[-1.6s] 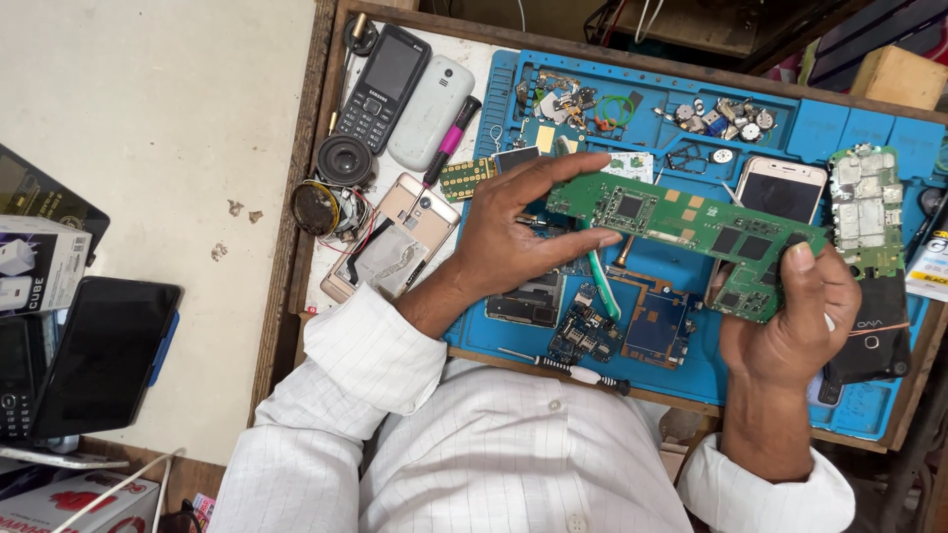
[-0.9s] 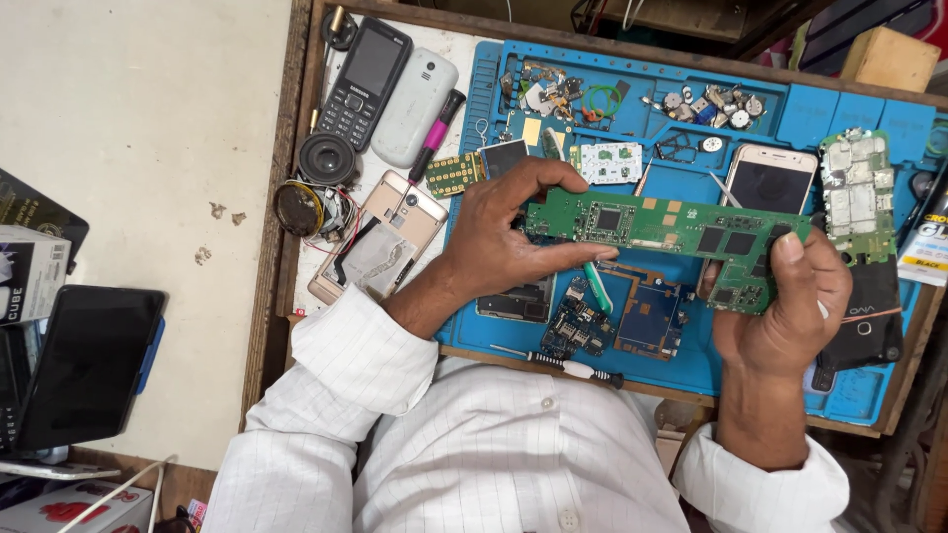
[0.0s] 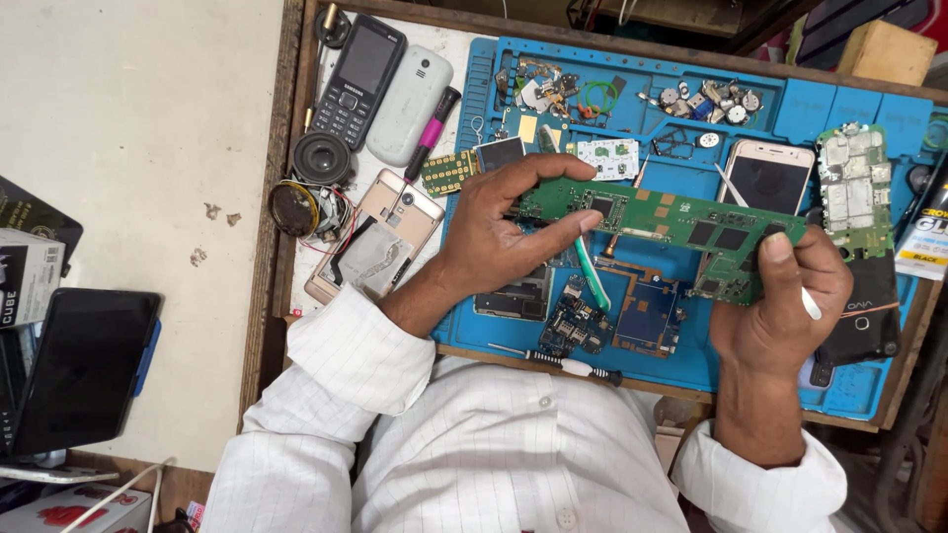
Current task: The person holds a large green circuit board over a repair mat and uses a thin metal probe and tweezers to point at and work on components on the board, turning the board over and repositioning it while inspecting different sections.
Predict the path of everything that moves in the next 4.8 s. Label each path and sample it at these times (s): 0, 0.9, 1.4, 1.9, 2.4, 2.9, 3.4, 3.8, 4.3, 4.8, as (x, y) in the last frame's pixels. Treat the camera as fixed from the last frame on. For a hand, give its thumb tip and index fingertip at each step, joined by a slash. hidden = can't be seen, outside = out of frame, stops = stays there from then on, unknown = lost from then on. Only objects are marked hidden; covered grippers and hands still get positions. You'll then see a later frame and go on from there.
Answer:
large green L-shaped circuit board: (667, 224) (667, 221) (646, 216) (638, 217) (627, 185) (627, 185) (657, 173) (653, 192) (627, 207) (612, 202)
thin metal tweezers: (767, 240) (768, 237) (765, 238) (759, 239) (760, 281) (759, 284) (796, 271) (796, 278) (776, 296) (736, 241)
left hand: (592, 225)/(588, 174) (572, 198)/(596, 175) (557, 177)/(572, 144) (533, 157)/(569, 144) (509, 135)/(544, 122) (501, 131)/(542, 124) (578, 206)/(573, 125) (588, 234)/(579, 166) (574, 240)/(552, 176) (546, 199)/(534, 143)
right hand: (779, 244)/(754, 246) (780, 238)/(757, 238) (780, 238)/(755, 240) (776, 238)/(747, 242) (740, 251)/(708, 258) (729, 250)/(705, 252) (780, 223)/(752, 224) (782, 228)/(747, 233) (747, 246)/(715, 260) (728, 318)/(724, 201)

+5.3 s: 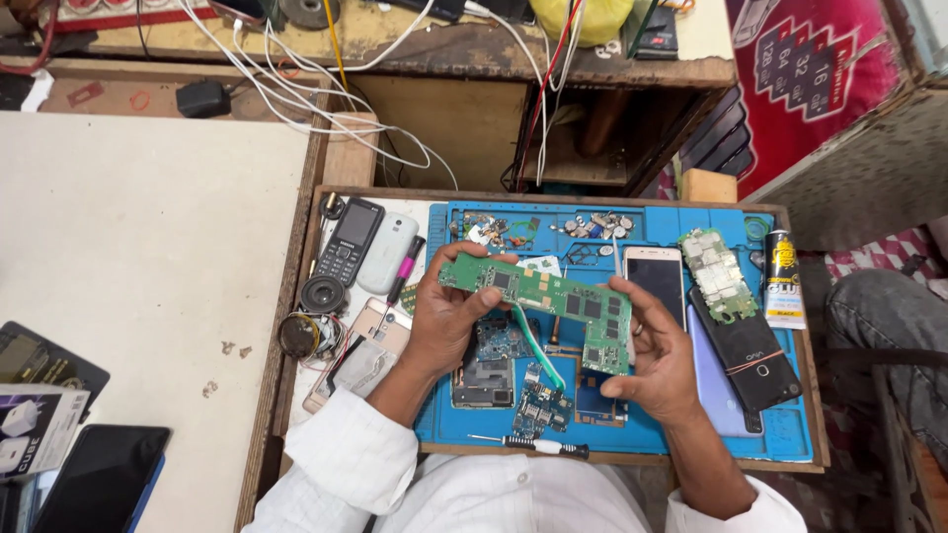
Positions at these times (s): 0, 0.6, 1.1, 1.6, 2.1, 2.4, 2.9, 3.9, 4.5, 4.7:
large green L-shaped circuit board: (544, 292) (557, 307) (565, 313) (563, 320) (565, 304) (569, 302) (577, 305) (559, 287) (571, 287) (573, 288)
thin metal tweezers: (621, 281) (645, 316) (648, 297) (640, 300) (646, 295) (645, 291) (656, 288) hidden hidden hidden
left hand: (496, 291)/(484, 253) (508, 308)/(497, 266) (506, 318)/(505, 274) (470, 332)/(515, 287) (480, 300)/(494, 266) (476, 299)/(496, 266) (487, 296)/(503, 266) (514, 321)/(508, 272) (532, 324)/(518, 272) (534, 326)/(515, 275)
right hand: (608, 392)/(617, 284) (625, 400)/(638, 302) (643, 399)/(647, 303) (659, 398)/(639, 307) (655, 379)/(642, 299) (666, 370)/(645, 296) (675, 385)/(655, 296) (660, 332)/(636, 292) (664, 312)/(645, 313) (667, 310)/(651, 310)

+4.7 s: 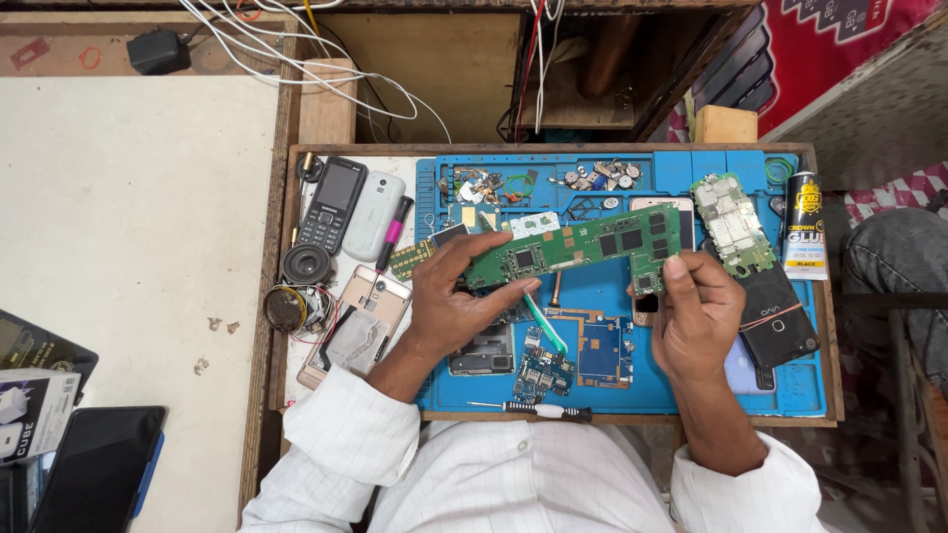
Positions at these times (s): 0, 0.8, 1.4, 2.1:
left hand: (532, 288)/(509, 235) (522, 273)/(492, 224) (517, 268)/(488, 212) (467, 238)/(471, 205)
right hand: (677, 265)/(659, 266) (700, 253)/(680, 257) (687, 259)/(680, 260) (688, 257)/(676, 259)

